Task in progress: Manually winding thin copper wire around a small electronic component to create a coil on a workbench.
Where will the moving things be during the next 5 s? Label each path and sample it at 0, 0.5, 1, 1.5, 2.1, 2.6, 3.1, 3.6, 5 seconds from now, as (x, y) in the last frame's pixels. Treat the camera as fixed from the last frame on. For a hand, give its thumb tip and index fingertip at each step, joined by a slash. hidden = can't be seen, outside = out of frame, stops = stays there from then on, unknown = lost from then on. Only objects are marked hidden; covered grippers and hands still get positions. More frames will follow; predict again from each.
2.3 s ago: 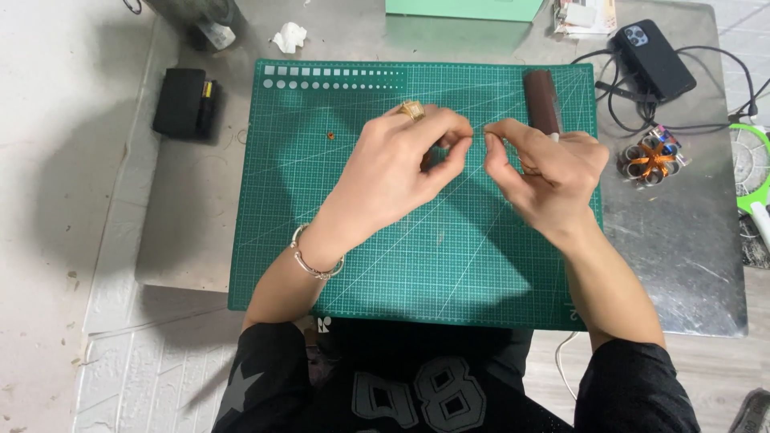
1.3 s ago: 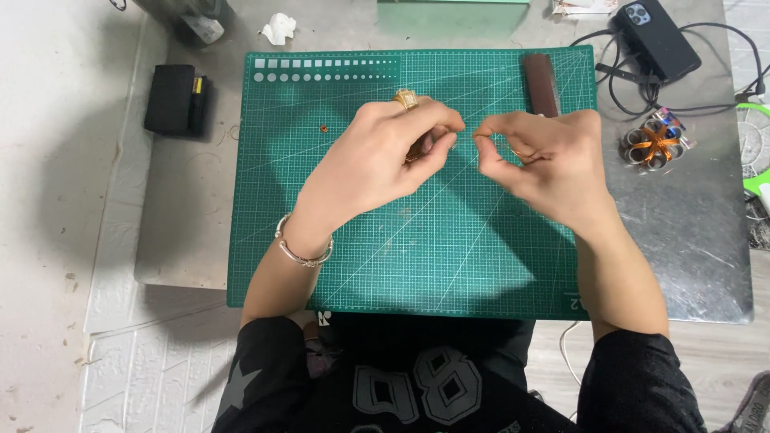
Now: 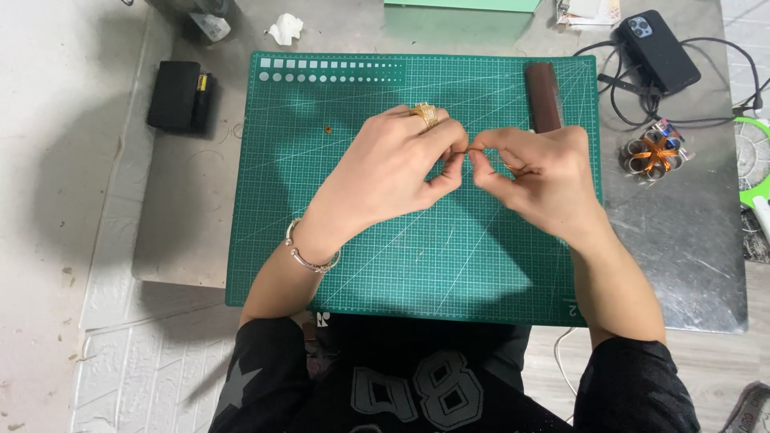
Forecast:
thin copper wire: (469, 148) (469, 143) (467, 128) (472, 97) (492, 41) (490, 105) (487, 175) (504, 182) (492, 149)
left hand: (458, 151)/(446, 156) (446, 138)/(449, 140) (424, 124)/(427, 132) (391, 106)/(386, 109) (287, 50)/(282, 52) (218, 39)/(219, 42) outside outside/(372, 429) (471, 147)/(466, 153)
right hand: (473, 153)/(476, 151) (471, 146)/(476, 152) (493, 127)/(490, 132) (548, 97)/(545, 102) (707, 52)/(704, 48) outside/(749, 68) (540, 107)/(539, 115) (538, 108)/(542, 117) (508, 153)/(514, 153)

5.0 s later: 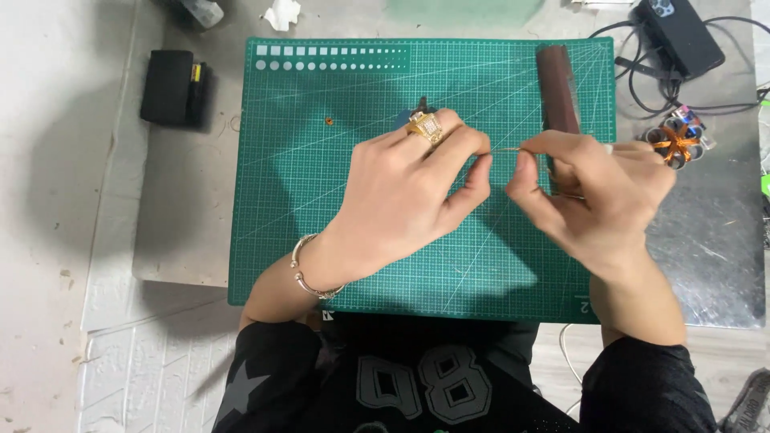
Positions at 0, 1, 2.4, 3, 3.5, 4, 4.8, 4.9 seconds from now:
thin copper wire: (505, 149) (500, 155) (516, 140) (509, 155) (505, 135) (519, 101) (518, 123) (517, 127)
left hand: (483, 148)/(477, 154) (472, 146)/(480, 152) (490, 122)/(507, 127) (478, 140)/(494, 153) (470, 124)/(479, 134) (422, 97)/(429, 107) (240, 8)/(240, 10) outside
right hand: (522, 152)/(528, 152) (498, 158)/(503, 160) (517, 141)/(525, 150) (501, 157)/(504, 160) (528, 131)/(523, 142) (640, 86)/(638, 100) outside (727, 76)/(714, 89)

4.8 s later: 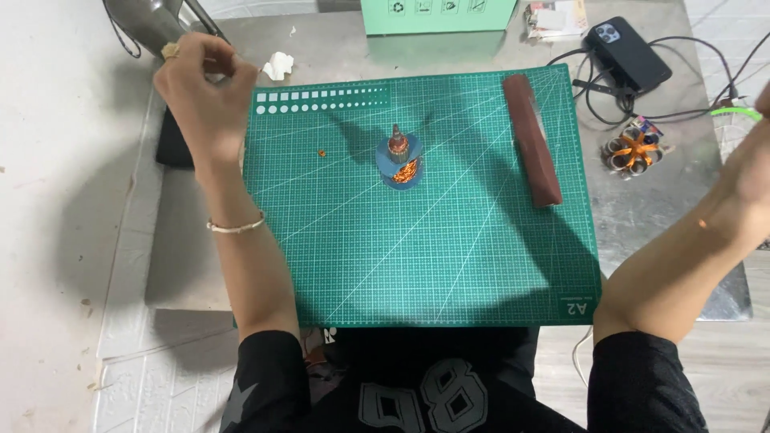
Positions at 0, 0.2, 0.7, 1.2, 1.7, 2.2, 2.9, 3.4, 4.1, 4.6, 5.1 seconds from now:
thin copper wire: (470, 134) (471, 138) (471, 149) (468, 130) (475, 92) (484, 83) (480, 86) (462, 82) hidden hidden (447, 148)
left hand: (241, 63)/(241, 64) (284, 41)/(292, 45) (466, 166)/(465, 148) (436, 134)/(438, 147) (382, 101)/(386, 117) (330, 111)/(322, 133) (328, 128)/(334, 139) (333, 122)/(333, 135) (261, 47)/(266, 65) (435, 155)/(446, 111) (430, 142)/(439, 144)
right hand: (753, 96)/(765, 126) (641, 84)/(632, 95) (476, 153)/(482, 149) (502, 127)/(498, 133) (614, 74)/(611, 80) (667, 55)/(658, 62) unknown

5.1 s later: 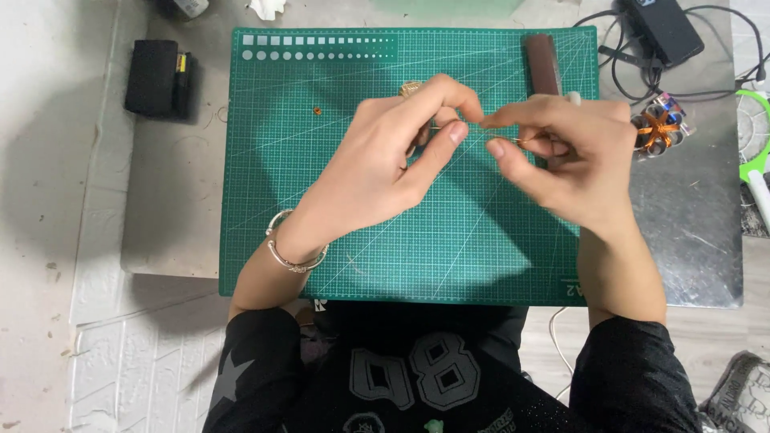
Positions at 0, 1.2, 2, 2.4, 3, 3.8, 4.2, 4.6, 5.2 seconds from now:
thin copper wire: (479, 130) (453, 104) (455, 42) (532, 42) (519, 71) (509, 94) (432, 100) (523, 60) (419, 26)
left hand: (465, 124)/(474, 126) (442, 98)/(447, 105) outside/(219, 46) outside/(148, 31) unknown
right hand: (487, 139)/(490, 127) (475, 140)/(517, 42) (553, 63)/(553, 89) (570, 53)/(552, 74) (639, 20)/(626, 47) (738, 29)/(710, 32) (647, 87)/(625, 80) (604, 87)/(594, 56) (622, 52)/(595, 69)

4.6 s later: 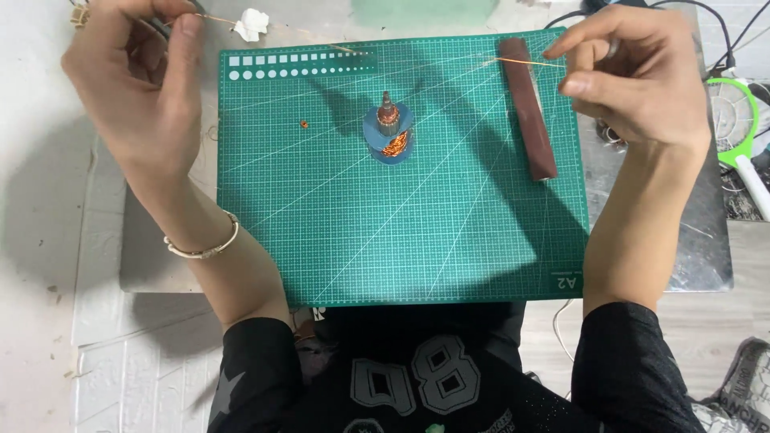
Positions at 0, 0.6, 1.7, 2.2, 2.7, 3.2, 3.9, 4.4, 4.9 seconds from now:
thin copper wire: (481, 63) (383, 38) (386, 56) (412, 93) (466, 138) (439, 116) (458, 104) (444, 91) (439, 92)
left hand: (186, 11)/(186, 29) (183, 7)/(179, 34) (174, 9)/(177, 16) (247, 40)/(257, 48) (467, 149)/(473, 138) (446, 140)/(443, 143) (431, 131)/(437, 137) (427, 110)/(433, 94) (419, 97)/(427, 89)
right hand: (562, 83)/(551, 54) (576, 49)/(553, 67) (560, 56)/(549, 81) (499, 84)/(479, 108) (449, 112)/(441, 138) (441, 122)/(444, 149) (448, 111)/(455, 139) (459, 109)/(445, 97) (469, 117)/(458, 92)

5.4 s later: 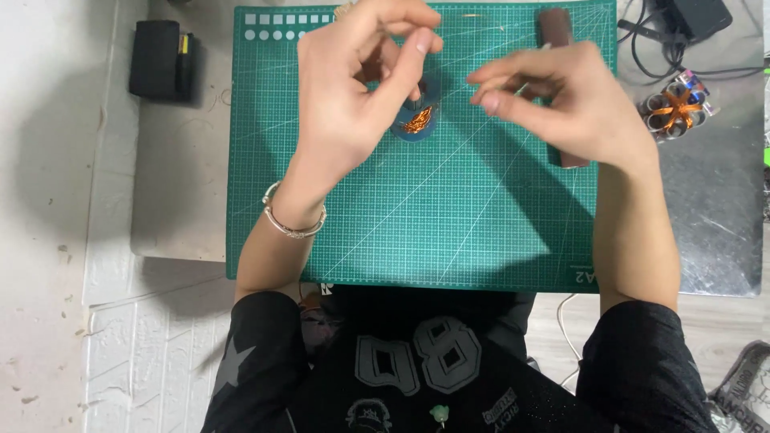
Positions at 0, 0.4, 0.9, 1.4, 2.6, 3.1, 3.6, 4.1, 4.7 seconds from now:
thin copper wire: (472, 19) (454, 115) (446, 43) (473, 73) (512, 71) (515, 47) (508, 66) (501, 79) (497, 81)
left hand: (420, 34)/(432, 22) (370, 7)/outside (392, 20)/(418, 1) (439, 38)/(462, 65) (487, 84)/(508, 62) (476, 77)/(497, 51) (481, 79)/(495, 55) (476, 74)/(478, 84) (482, 83)/(482, 86)
right hand: (485, 106)/(471, 80) (450, 152)/(450, 144) (529, 55)/(517, 36) (470, 107)/(474, 105) (546, 75)/(546, 57) (527, 90)/(556, 31) (531, 67)/(533, 66) (523, 95)/(540, 53) (509, 98)/(512, 85)

